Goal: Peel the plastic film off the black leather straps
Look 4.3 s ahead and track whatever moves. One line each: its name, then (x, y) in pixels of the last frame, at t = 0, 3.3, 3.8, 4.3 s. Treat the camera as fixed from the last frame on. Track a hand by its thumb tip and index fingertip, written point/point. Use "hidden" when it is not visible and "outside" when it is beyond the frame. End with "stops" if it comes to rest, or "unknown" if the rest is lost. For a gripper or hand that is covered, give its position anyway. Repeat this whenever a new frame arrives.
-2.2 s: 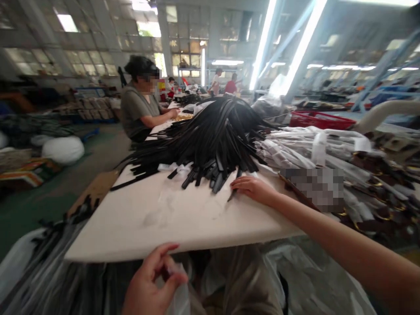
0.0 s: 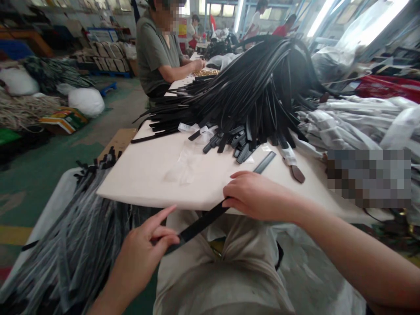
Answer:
clear plastic sleeve: hidden (171, 167) (173, 163) (191, 216)
right hand: (214, 212)/(224, 212) (179, 172)/(179, 154) (185, 177)/(185, 157) (242, 151)/(239, 152)

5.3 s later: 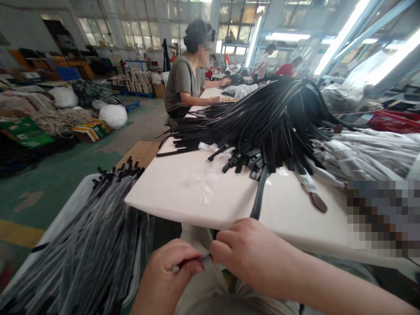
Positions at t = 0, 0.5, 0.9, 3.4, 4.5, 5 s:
black leather strap: (258, 203) (250, 207) (247, 213) hidden hidden hidden
clear plastic sleeve: (196, 262) (198, 273) (142, 303) hidden hidden hidden
left hand: (203, 261)/(205, 267) (190, 268)/(192, 286) (190, 274)/(192, 293) (190, 183)/(189, 188) unknown
right hand: (216, 262)/(222, 266) (211, 272)/(218, 269) (210, 282)/(220, 276) (253, 200)/(249, 201) unknown

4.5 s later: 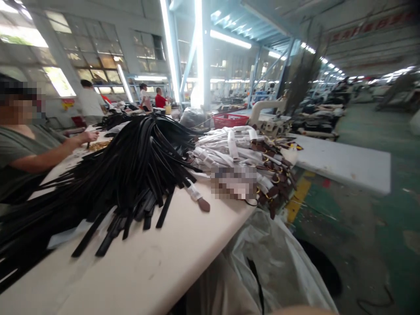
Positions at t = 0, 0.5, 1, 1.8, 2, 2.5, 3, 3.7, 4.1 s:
black leather strap: hidden hidden (154, 214) (167, 274) (167, 274) (173, 261) outside (160, 310) (177, 313)

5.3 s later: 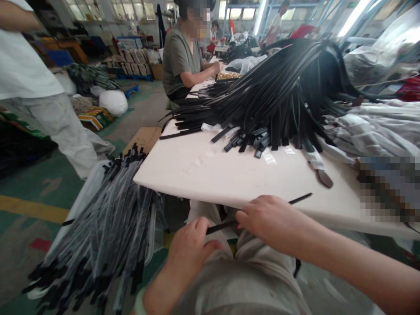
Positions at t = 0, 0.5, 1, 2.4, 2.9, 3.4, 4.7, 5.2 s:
black leather strap: (222, 227) (190, 218) (75, 252) hidden hidden hidden hidden hidden
clear plastic sleeve: (205, 232) (175, 224) (75, 252) hidden hidden hidden hidden hidden
left hand: (220, 244)/(210, 237) (182, 223)/(175, 223) (93, 158)/(74, 164) unknown
right hand: (240, 231)/(244, 233) (211, 214)/(210, 202) (245, 189)/(243, 182) (270, 182)/(263, 178) (287, 183)/(279, 177) (299, 172)/(290, 166) unknown

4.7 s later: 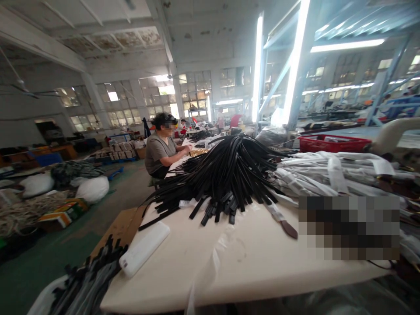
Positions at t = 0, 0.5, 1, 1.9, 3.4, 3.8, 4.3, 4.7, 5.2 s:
black leather strap: hidden (233, 201) (227, 209) (259, 236) (223, 266) (221, 267) (223, 284) (221, 286) (220, 291)
clear plastic sleeve: hidden hidden hidden (206, 291) (212, 287) (212, 288) (217, 295) (211, 303) (210, 304)

